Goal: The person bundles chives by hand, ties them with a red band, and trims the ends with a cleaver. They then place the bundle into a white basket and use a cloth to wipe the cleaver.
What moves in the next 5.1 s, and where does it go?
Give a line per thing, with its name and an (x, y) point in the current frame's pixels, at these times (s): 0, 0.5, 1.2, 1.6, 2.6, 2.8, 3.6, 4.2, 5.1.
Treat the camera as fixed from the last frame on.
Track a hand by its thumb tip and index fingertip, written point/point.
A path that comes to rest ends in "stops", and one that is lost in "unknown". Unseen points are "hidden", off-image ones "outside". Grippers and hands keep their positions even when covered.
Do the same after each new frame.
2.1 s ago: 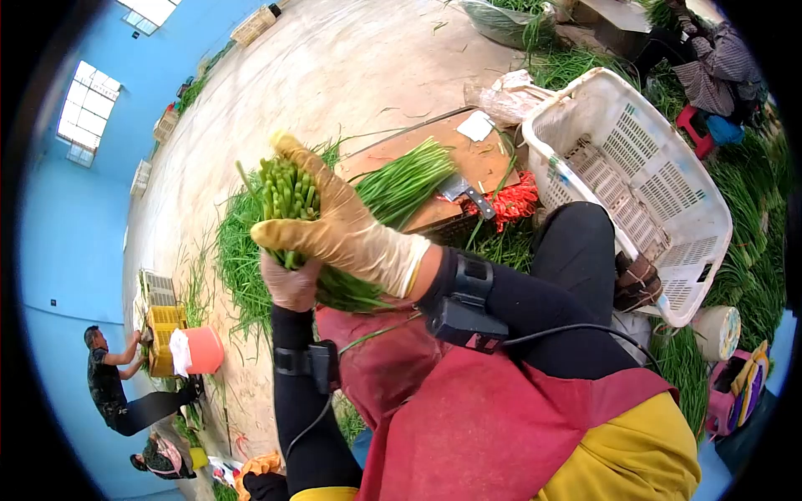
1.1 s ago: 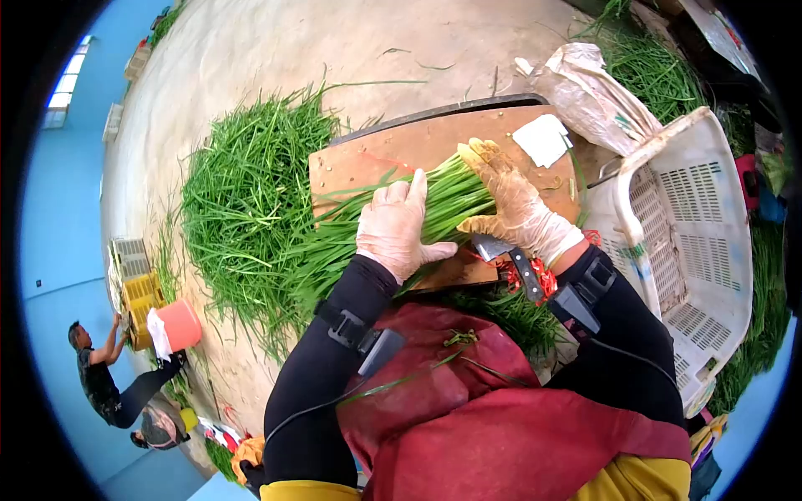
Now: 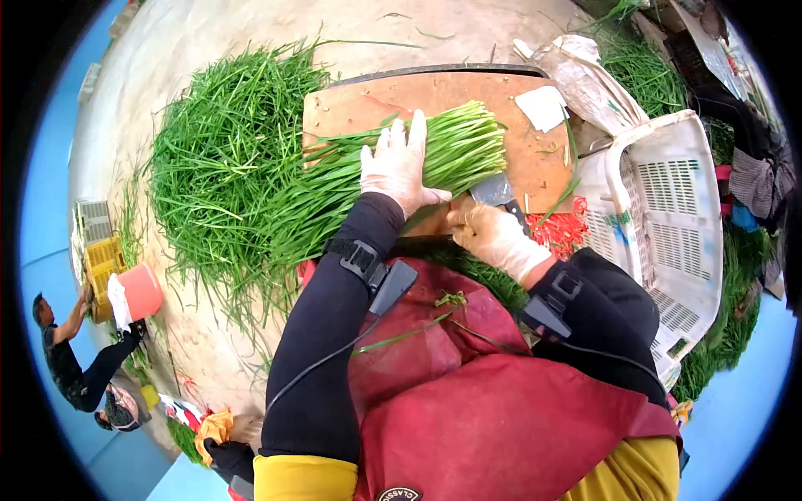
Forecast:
bunch of green chives: (388, 173) (380, 179) (373, 178) (371, 178) (352, 173) (351, 175) (380, 179) (389, 172) (371, 188)
red tying band: (449, 215) (475, 213) (456, 203) (450, 186) (420, 108) (429, 98) (438, 140) (444, 177) (437, 183)
left hand: (442, 189)/(416, 108) (440, 191)/(414, 111) (439, 203)/(419, 114) (444, 187)/(420, 118) (454, 173)/(417, 122) (452, 172)/(412, 111) (438, 168)/(422, 116) (445, 185)/(424, 114) (429, 194)/(413, 120)
right hand: (457, 235)/(456, 217) (481, 229)/(490, 211) (456, 202)/(452, 190) (451, 169)/(443, 162) (401, 76)/(405, 73) (411, 65)/(410, 66) (425, 174)/(421, 164) (447, 186)/(452, 178) (442, 201)/(441, 196)

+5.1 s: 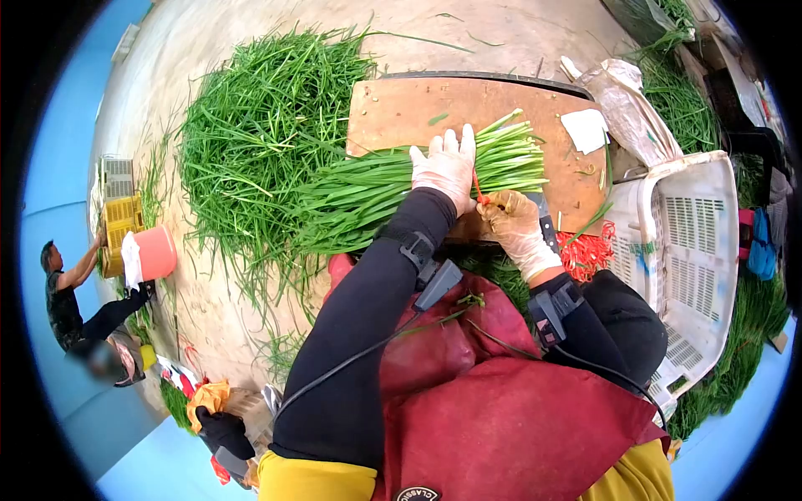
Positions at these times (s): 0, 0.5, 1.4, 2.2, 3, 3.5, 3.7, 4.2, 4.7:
bunch of green chives: (414, 184) (412, 185) (408, 182) (418, 190) (431, 182) (429, 183) (425, 185) (419, 192) (402, 200)
red tying band: (477, 188) (479, 181) (463, 162) hidden (477, 209) (477, 209) (477, 209) (477, 209) (464, 202)
black-handled cleaver: (543, 215) (543, 215) (543, 215) (543, 215) (557, 161) (548, 139) (521, 169) (540, 164) (542, 154)
left hand: (469, 198)/(464, 123) (459, 161)/(464, 124) (458, 192)/(456, 112) (480, 196)/(452, 138) (481, 197)/(453, 123) (479, 202)/(448, 134) (478, 205)/(448, 134) (476, 205)/(440, 135) (469, 202)/(435, 142)
right hand: (480, 206)/(481, 201) (475, 191)/(482, 195) (462, 188)/(461, 181) (495, 227)/(493, 212) (559, 195)/(560, 161) (556, 183)/(552, 153) (540, 200)/(537, 172) (544, 193)/(545, 155) (475, 219)/(474, 220)

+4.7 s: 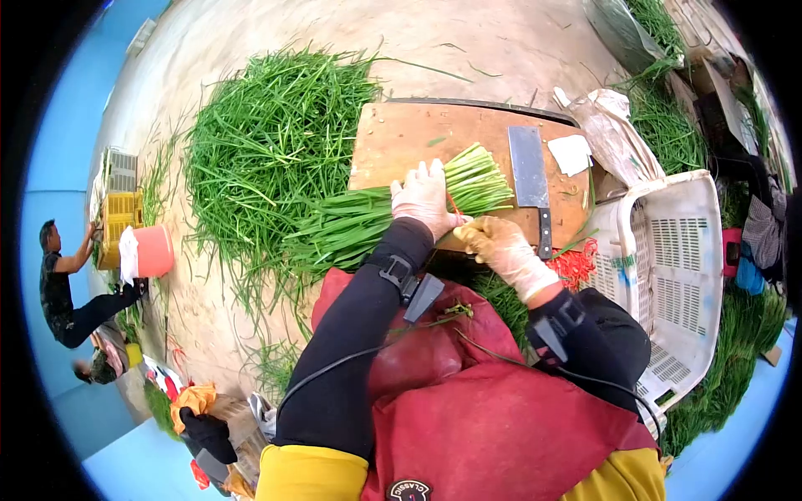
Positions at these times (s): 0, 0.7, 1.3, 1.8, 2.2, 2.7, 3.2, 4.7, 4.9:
bunch of green chives: (401, 210) (381, 220) (392, 214) (397, 222) (397, 220) (400, 223) (398, 225) (394, 217) (385, 224)
red tying band: (456, 213) (434, 192) (456, 207) (455, 217) (464, 221) (455, 217) (453, 218) hidden (473, 199)
left hand: (461, 215)/(433, 160) (446, 226)/(423, 180) (467, 211)/(432, 160) (451, 196)/(437, 161) (471, 220)/(442, 169) (474, 218)/(440, 163) (461, 203)/(436, 168) (458, 212)/(445, 163) (465, 207)/(447, 182)
right hand: (466, 229)/(465, 232) (436, 208)/(436, 206) (470, 237)/(466, 241) (460, 233)/(450, 236) (495, 236)/(490, 232) (493, 162)/(494, 157) (462, 218)/(455, 197) (463, 223)/(456, 221) (465, 215)/(462, 217)

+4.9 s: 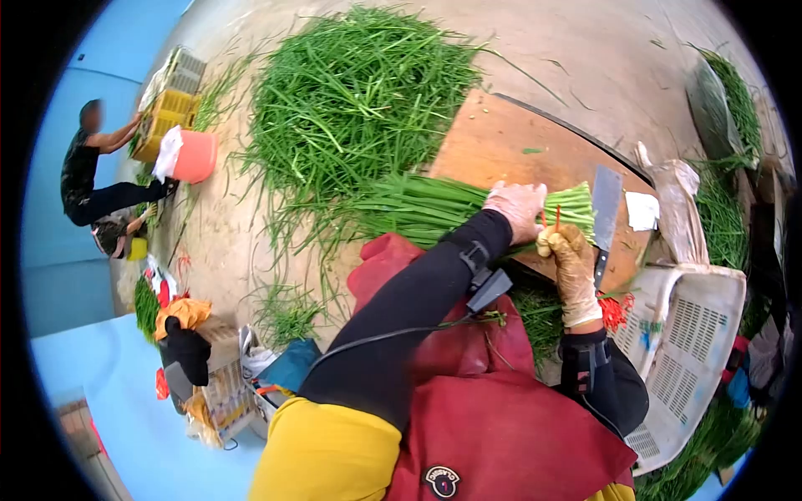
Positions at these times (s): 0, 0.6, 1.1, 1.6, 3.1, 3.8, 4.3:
bunch of green chives: (464, 210) (484, 216) (484, 215) (475, 220) (525, 208) (493, 210) (478, 200)
red tying band: (556, 219) (541, 242) (544, 241) (525, 233) hidden (479, 167) (479, 167)
left hand: (545, 224)/(536, 193) (540, 244)/(541, 196) (539, 247)/(549, 178) (533, 217)/(535, 187) (544, 197)/(539, 145) (558, 243)/(570, 178) (559, 220)/(553, 182)
right hand: (552, 232)/(547, 233) (547, 260)/(543, 260) (555, 257)/(549, 258) (541, 250)/(535, 251) (595, 257)/(616, 231) (595, 255)/(605, 237) (600, 279)/(619, 234)

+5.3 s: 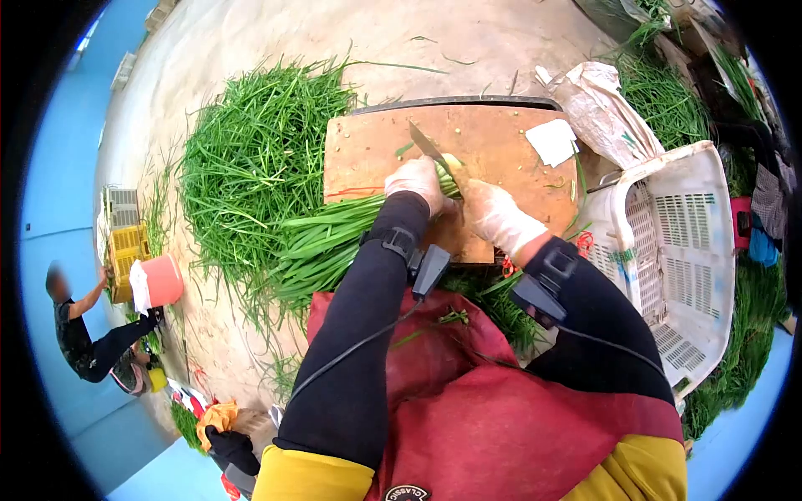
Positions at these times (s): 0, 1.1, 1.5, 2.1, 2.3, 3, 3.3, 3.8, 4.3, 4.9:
bunch of green chives: (357, 228) (389, 232) (380, 255) (386, 253) (370, 240) (380, 243) (380, 242) (314, 230) (189, 229) (308, 452)
red tying band: (356, 192) (409, 218) (409, 234) (393, 238) (380, 220) (395, 232) (384, 230) (308, 221) (185, 200) (324, 405)
black-handled cleaver: (432, 153) (474, 199) (486, 196) (489, 193) (480, 189) (437, 178) (441, 188) (467, 107) (451, 266) (388, 370)
left hand: (453, 203)/(428, 168) (400, 253)/(379, 193) (412, 276)/(379, 229) (393, 273)/(373, 225) (383, 261)/(359, 217) (394, 265)/(372, 228) (386, 262)/(361, 221) (318, 251)/(293, 208) (186, 250)/(176, 205) (278, 454)/(302, 415)
right hand: (464, 198)/(453, 164) (509, 244)/(496, 197) (519, 248)/(513, 198) (517, 238)/(514, 194) (506, 237)/(504, 192) (467, 232)/(458, 184) (473, 233)/(463, 191) (506, 126)/(491, 107) (511, 268)/(488, 251) (329, 489)/(267, 400)

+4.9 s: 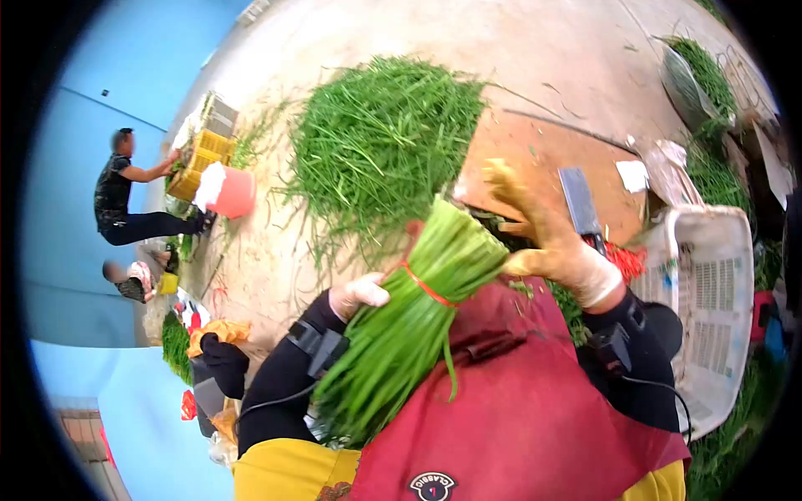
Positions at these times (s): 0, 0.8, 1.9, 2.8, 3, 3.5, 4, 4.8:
bunch of green chives: (407, 313) (437, 338) (428, 340) (422, 337) (425, 336) (435, 341) (441, 340) (434, 319)
red tying band: (427, 289) (456, 316) (448, 309) (437, 305) (440, 306) (458, 311) (466, 311) (454, 284)
left hand: (382, 295)/(418, 276) (423, 336)/(453, 307) (417, 334)/(433, 304) (406, 325)/(426, 310) (409, 322)/(429, 307) (429, 332)/(446, 307) (433, 331)/(448, 305) (444, 321)/(430, 280)
right hand: (505, 264)/(497, 166) (498, 226)/(497, 216) (540, 224)/(546, 216) (539, 260)/(549, 263) (497, 289)/(516, 293) (504, 253)/(496, 229) (547, 220)/(547, 220) (518, 220)/(515, 231)

